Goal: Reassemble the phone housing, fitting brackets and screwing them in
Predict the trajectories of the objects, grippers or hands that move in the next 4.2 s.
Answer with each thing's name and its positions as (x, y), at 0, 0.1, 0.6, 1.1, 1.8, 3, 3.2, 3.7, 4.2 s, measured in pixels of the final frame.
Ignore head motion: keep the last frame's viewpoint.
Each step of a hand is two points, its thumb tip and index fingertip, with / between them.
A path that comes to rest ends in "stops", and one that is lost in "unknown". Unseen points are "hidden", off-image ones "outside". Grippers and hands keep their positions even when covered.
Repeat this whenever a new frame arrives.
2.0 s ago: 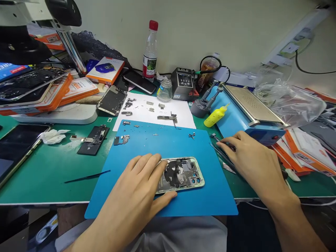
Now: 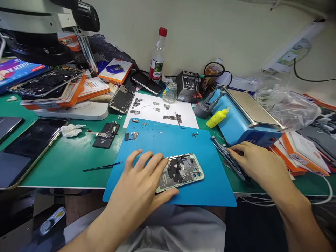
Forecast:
grey precision screwdriver: (235, 158) (236, 152) (240, 148) (174, 135) (188, 147) (188, 147) (187, 147) (186, 147) (206, 142)
left hand: (176, 181)/(169, 159) (176, 181)/(169, 160) (177, 181)/(169, 160) (181, 187)/(172, 157) (169, 164)/(170, 159) (167, 162)/(169, 158) (166, 162)/(169, 158) (166, 161)/(169, 158) (166, 168)/(170, 158)
right hand: (229, 147)/(229, 153) (231, 146)/(232, 149) (242, 146)/(244, 141) (177, 135)/(177, 139) (196, 140)/(196, 126) (195, 142)/(195, 127) (193, 142)/(194, 127) (193, 142)/(193, 126) (207, 141)/(216, 128)

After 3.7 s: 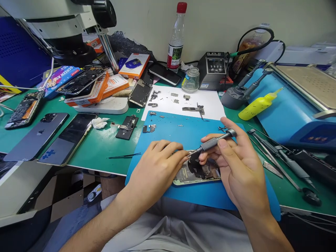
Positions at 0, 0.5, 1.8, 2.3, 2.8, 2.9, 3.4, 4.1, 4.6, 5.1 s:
open phone housing: (196, 168) (203, 166) (206, 173) (204, 168) (202, 172) (202, 172) (201, 170) (205, 169) stops
grey precision screwdriver: (211, 143) (240, 138) (235, 146) (245, 141) (241, 144) (239, 148) (233, 147) (240, 149) (244, 151) (248, 153)
left hand: (186, 158)/(189, 155) (185, 165)/(190, 154) (204, 159)/(211, 155) (184, 162)/(184, 149) (194, 189)/(187, 160) (196, 189)/(187, 159) (193, 190)/(187, 156) (201, 185)/(192, 156) (199, 180)/(193, 159) (186, 158)/(188, 159)
right hand: (220, 137)/(220, 119) (242, 137)/(256, 119) (239, 147)/(248, 120) (253, 140)/(255, 121) (244, 146)/(261, 122) (236, 149)/(256, 124) (234, 148)/(246, 125) (245, 150)/(253, 127) (248, 151)/(258, 128) (253, 153)/(263, 128)

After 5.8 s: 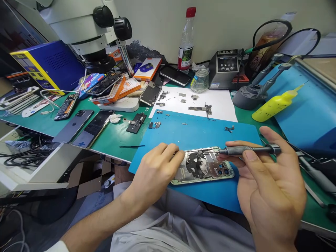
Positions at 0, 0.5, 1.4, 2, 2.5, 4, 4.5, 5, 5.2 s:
open phone housing: (201, 165) (200, 166) (198, 165) (193, 164) (193, 164) (197, 165) stops
left hand: (176, 156)/(180, 158) (179, 165)/(181, 160) (176, 162)/(177, 165) (179, 166)/(185, 166) (181, 171)/(182, 171) (179, 174)/(184, 175) (177, 168)/(182, 167) (179, 172)/(183, 171) (183, 177)/(185, 177)
right hand: (246, 149)/(262, 127) (246, 149)/(261, 127) (239, 150)/(257, 127) (238, 150)/(257, 127) (237, 151)/(258, 127) (240, 150)/(257, 127) (236, 150)/(257, 128) stops

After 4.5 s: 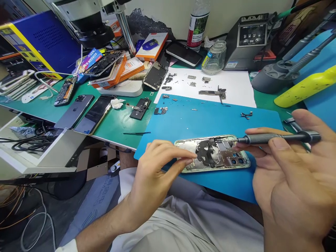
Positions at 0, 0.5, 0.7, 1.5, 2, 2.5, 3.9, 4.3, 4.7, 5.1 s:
open phone housing: (212, 154) (211, 154) (211, 153) (212, 154) (210, 154) (216, 142) (220, 145) (219, 145) (218, 145) (217, 143)
grey precision screwdriver: (272, 139) (272, 138) (272, 139) (273, 139) (270, 140) (257, 138) (231, 147) stops
left hand: (188, 157)/(195, 156) (190, 161)/(196, 160) (195, 166)/(197, 166) (193, 168)/(195, 168) (182, 171)/(192, 171) (179, 159)/(200, 159) (178, 166)/(198, 162) (179, 165)/(199, 161) (179, 166)/(198, 162) (177, 162)/(195, 159)
right hand: (266, 138)/(299, 110) (264, 139)/(299, 110) (263, 139)/(297, 109) (264, 141)/(298, 112) (262, 142)/(301, 110) (236, 146)/(314, 109) (215, 154)/(234, 124) (215, 152)/(236, 121) (215, 152)/(235, 120) (216, 151)/(235, 118)

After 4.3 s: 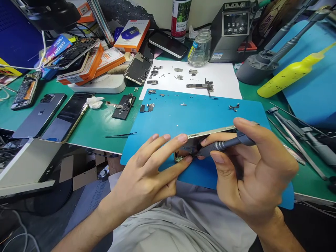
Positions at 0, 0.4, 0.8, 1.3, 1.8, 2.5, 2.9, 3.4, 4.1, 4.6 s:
grey precision screwdriver: (226, 144) (224, 145) (224, 144) (216, 144) (219, 142) (216, 142) (213, 142) (211, 140) (203, 137) hidden
left hand: (170, 166)/(191, 160) (171, 167)/(190, 161) (168, 164)/(187, 158) (173, 161)/(187, 156) stops
right hand: (208, 150)/(233, 115) (207, 149)/(230, 113) (209, 148)/(229, 111) (200, 145)/(219, 106) (218, 145)/(226, 109) (215, 149)/(230, 108) (209, 157)/(229, 109) (207, 140)/(220, 113) (199, 143)/(200, 112) unknown

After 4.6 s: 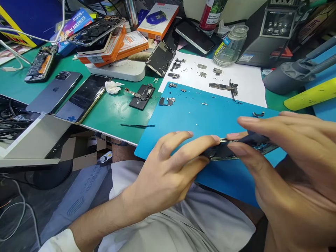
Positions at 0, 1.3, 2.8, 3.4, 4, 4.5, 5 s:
open phone housing: (242, 148) (223, 142) (228, 143) (228, 143) (224, 143) (236, 141) (227, 145)
grey precision screwdriver: hidden (328, 143) (255, 132) (249, 131) (248, 131) (274, 141) (250, 140)
left hand: (193, 160)/(209, 157) (195, 161)/(206, 159) (216, 154)/(234, 147) (214, 151)/(236, 142) (213, 156)/(224, 135) (200, 157)/(202, 125) (194, 152)/(208, 129)

